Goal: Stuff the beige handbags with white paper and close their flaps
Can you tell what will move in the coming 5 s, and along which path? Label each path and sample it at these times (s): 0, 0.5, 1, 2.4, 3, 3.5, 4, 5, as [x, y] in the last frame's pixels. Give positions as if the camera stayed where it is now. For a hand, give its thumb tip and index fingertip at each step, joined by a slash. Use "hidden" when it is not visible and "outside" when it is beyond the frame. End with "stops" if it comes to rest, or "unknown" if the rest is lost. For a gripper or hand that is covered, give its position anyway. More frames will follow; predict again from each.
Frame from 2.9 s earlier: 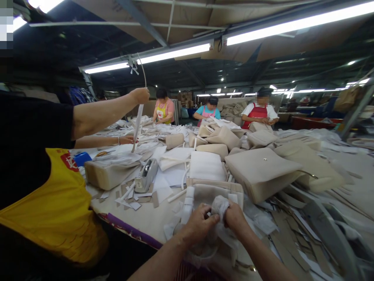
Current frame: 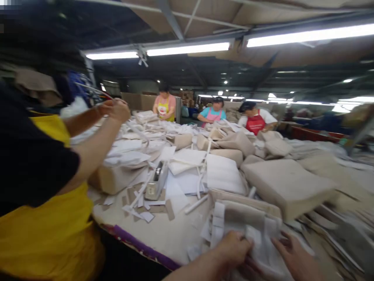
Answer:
beige handbag with white-wrapped straps: [244, 228] [245, 235] [256, 242] [246, 231] [250, 233] [258, 241] stops
small cardboard strip: hidden hidden hidden hidden hidden [322, 248] [319, 247] outside
left hand: [244, 227]/[247, 232] [263, 243]/[260, 251] [271, 247]/[267, 252] [275, 251]/[276, 252] [280, 252]/[273, 251] [281, 261]/[276, 268] [282, 262]/[275, 268] [279, 257]/[267, 253]
right hand: [274, 240]/[279, 237] [274, 243]/[278, 243] [288, 233]/[285, 242] [269, 251]/[269, 267] [295, 263]/[295, 273] [325, 270]/[324, 269] [324, 270]/[322, 269] outside

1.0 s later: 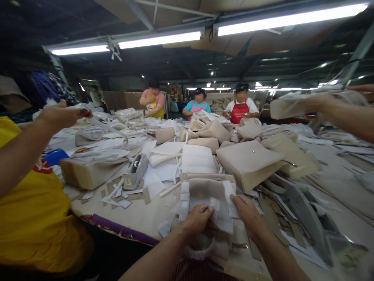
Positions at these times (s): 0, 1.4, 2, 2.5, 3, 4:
beige handbag with white-wrapped straps: [207, 208] [203, 201] [204, 202] [208, 206] stops
small cardboard strip: hidden hidden hidden [266, 207] [265, 206] [232, 232]
left hand: [216, 209]/[217, 214] [220, 211]/[224, 213] [223, 211]/[223, 213] [221, 217]/[221, 224] [222, 218]/[221, 224] [219, 214]/[215, 215]
right hand: [230, 196]/[229, 204] [218, 213]/[219, 225] [237, 218]/[238, 226] [265, 222]/[266, 222] [266, 222]/[265, 222] [241, 236]/[235, 237]

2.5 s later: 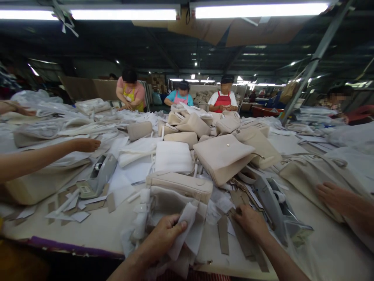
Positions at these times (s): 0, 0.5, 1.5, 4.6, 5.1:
beige handbag with white-wrapped straps: [175, 211] [174, 213] [173, 211] [181, 209] [183, 209]
small cardboard strip: [237, 200] [236, 199] [200, 235] hidden hidden
left hand: [187, 222]/[188, 228] [188, 222]/[189, 228] [184, 220]/[184, 219] [185, 240]/[182, 224] [186, 239]/[182, 229]
right hand: [235, 215]/[237, 214] [236, 215]/[236, 214] [207, 239]/[202, 240] unknown

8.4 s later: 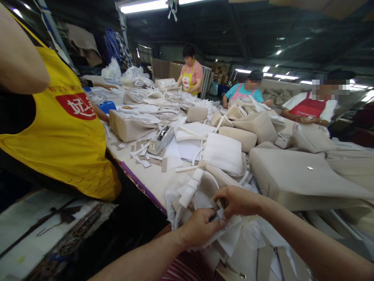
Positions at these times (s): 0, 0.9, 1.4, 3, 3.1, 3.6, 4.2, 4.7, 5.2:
beige handbag with white-wrapped straps: [213, 203] [217, 200] [218, 199] [216, 196] [218, 197] [216, 200] [214, 205] [215, 202] [219, 204]
small cardboard strip: [220, 212] [225, 215] [226, 219] [225, 215] [225, 215] [225, 218] [226, 221] [224, 219] [227, 218]
left hand: [224, 223]/[218, 230] [230, 219]/[229, 222] [230, 223]/[229, 221] [227, 218]/[220, 212] [228, 218]/[221, 212] unknown
right hand: [225, 221]/[217, 210] [229, 215]/[224, 219] [237, 225]/[229, 226] outside outside outside [240, 241]/[240, 256] [229, 222]/[229, 238] [232, 228]/[229, 233]

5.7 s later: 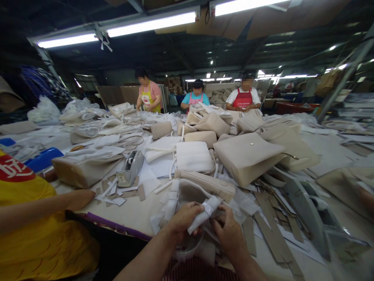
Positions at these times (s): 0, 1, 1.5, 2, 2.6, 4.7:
beige handbag with white-wrapped straps: [200, 203] [199, 202] [203, 205] [204, 203] [203, 203] [191, 205]
left hand: [205, 207]/[206, 211] [210, 229]/[207, 218] [219, 223]/[208, 200] [220, 214]/[210, 207] [220, 221]/[213, 206] [154, 224]/[156, 211]
right hand: [214, 217]/[218, 210] [205, 211]/[202, 211] [242, 208]/[241, 198] [236, 210]/[232, 202] [239, 199]/[235, 194] unknown

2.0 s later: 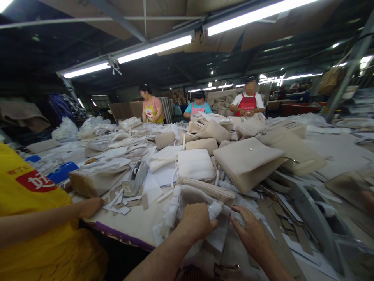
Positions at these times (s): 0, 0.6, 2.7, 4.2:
beige handbag with white-wrapped straps: [202, 211] [201, 210] [187, 212] [182, 202]
left hand: [217, 221]/[208, 215] [215, 228]/[211, 213] [152, 231]/[155, 218] [173, 242]/[181, 219]
right hand: [234, 217]/[231, 209] [236, 205]/[234, 201] unknown

